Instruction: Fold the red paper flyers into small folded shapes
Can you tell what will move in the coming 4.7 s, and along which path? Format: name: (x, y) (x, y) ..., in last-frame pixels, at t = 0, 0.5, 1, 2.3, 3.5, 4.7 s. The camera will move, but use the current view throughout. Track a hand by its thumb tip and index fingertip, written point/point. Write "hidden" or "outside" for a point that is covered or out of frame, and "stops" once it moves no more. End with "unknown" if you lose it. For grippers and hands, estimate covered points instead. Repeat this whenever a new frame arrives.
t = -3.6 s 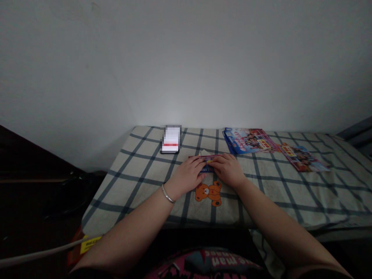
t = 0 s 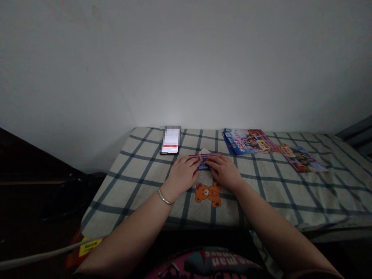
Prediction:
folded red and blue paper flyer: (204, 160) (206, 160) (206, 160) (205, 168) (203, 167) (204, 158)
left hand: (198, 171)/(202, 162) (195, 166)/(194, 165) (191, 163)/(188, 166) (199, 169)/(199, 156) (193, 162)/(198, 154) (197, 166)/(202, 165)
right hand: (211, 168)/(204, 163) (218, 164)/(213, 161) (226, 160)/(224, 160) (215, 166)/(216, 165) (213, 167)/(213, 165) (217, 166)/(217, 166)

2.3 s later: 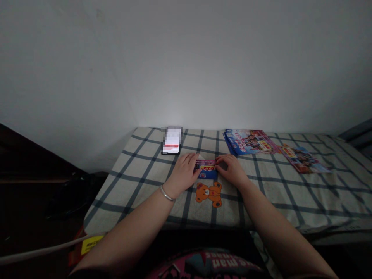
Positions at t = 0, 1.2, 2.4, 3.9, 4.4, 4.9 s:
folded red and blue paper flyer: (206, 168) (204, 167) (205, 158) stops
left hand: (200, 170)/(200, 156) (194, 163)/(199, 154) (198, 166)/(203, 165) (205, 179)/(210, 169) (207, 180)/(212, 169) (208, 179)/(212, 169)

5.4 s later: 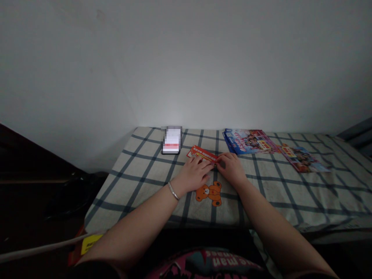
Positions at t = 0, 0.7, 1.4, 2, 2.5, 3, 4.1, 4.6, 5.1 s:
left hand: (208, 175)/(214, 167) (205, 176)/(210, 168) (205, 176)/(211, 168) (204, 177)/(211, 168) (202, 174)/(208, 164) (204, 175)/(211, 170) (205, 174)/(202, 165) (210, 184)/(204, 165) (205, 175)/(209, 168)
right hand: (218, 163)/(217, 162) (218, 163)/(217, 162) (216, 164)/(212, 152) (222, 163)/(214, 154) (220, 162)/(215, 165) (218, 164)/(216, 166) (219, 167)/(213, 164) (219, 169)/(213, 166) (222, 162)/(218, 155)

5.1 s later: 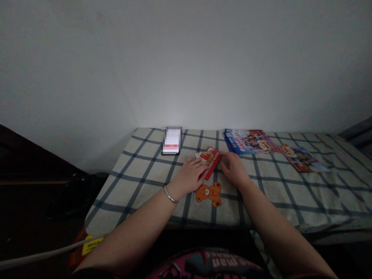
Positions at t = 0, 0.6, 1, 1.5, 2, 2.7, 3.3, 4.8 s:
left hand: (205, 175)/(209, 169) (201, 172)/(205, 167) (204, 175)/(203, 162) (204, 174)/(205, 161) (204, 174)/(206, 163) (200, 168)/(199, 166) stops
right hand: (223, 163)/(218, 155) (224, 164)/(219, 155) (225, 168)/(216, 159) (218, 167)/(213, 164) (218, 169)/(213, 169) (221, 168)/(218, 167) (217, 163)/(217, 163) (217, 162)/(219, 164)

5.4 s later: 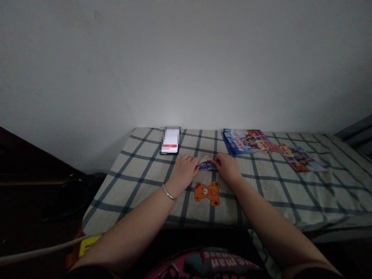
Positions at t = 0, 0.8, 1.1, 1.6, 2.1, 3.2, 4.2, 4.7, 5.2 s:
left hand: (197, 168)/(196, 167) (202, 172)/(208, 170) (201, 173)/(211, 169) (201, 170)/(208, 165) (201, 173)/(204, 168) (200, 173)/(204, 168) (197, 170)/(204, 167) (197, 170)/(204, 167) (203, 173)/(209, 165)
right hand: (213, 161)/(216, 163) (222, 161)/(221, 159) (222, 160)/(220, 158) (218, 163)/(213, 162) (213, 168)/(207, 165) (220, 166)/(213, 162) (221, 162)/(216, 160) (226, 161)/(223, 160) (216, 166)/(210, 163)

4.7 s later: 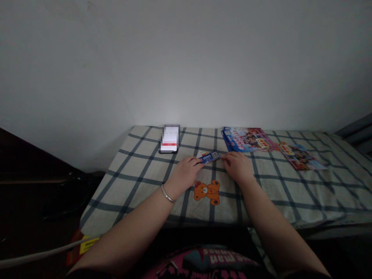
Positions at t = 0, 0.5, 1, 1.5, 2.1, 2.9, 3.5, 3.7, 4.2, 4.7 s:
left hand: (197, 169)/(204, 166) (202, 171)/(209, 164) (194, 170)/(197, 170) (192, 167)/(197, 159) (191, 166)/(198, 159) (201, 174)/(205, 165) (201, 165)/(199, 165) stops
right hand: (226, 160)/(223, 159) (216, 165)/(210, 162) (215, 164)/(210, 162) (215, 163)/(212, 151) (216, 166)/(212, 167) (217, 169)/(214, 169) (215, 161)/(214, 162) (217, 159)/(220, 164) (215, 164)/(213, 161) (216, 161)/(220, 165)

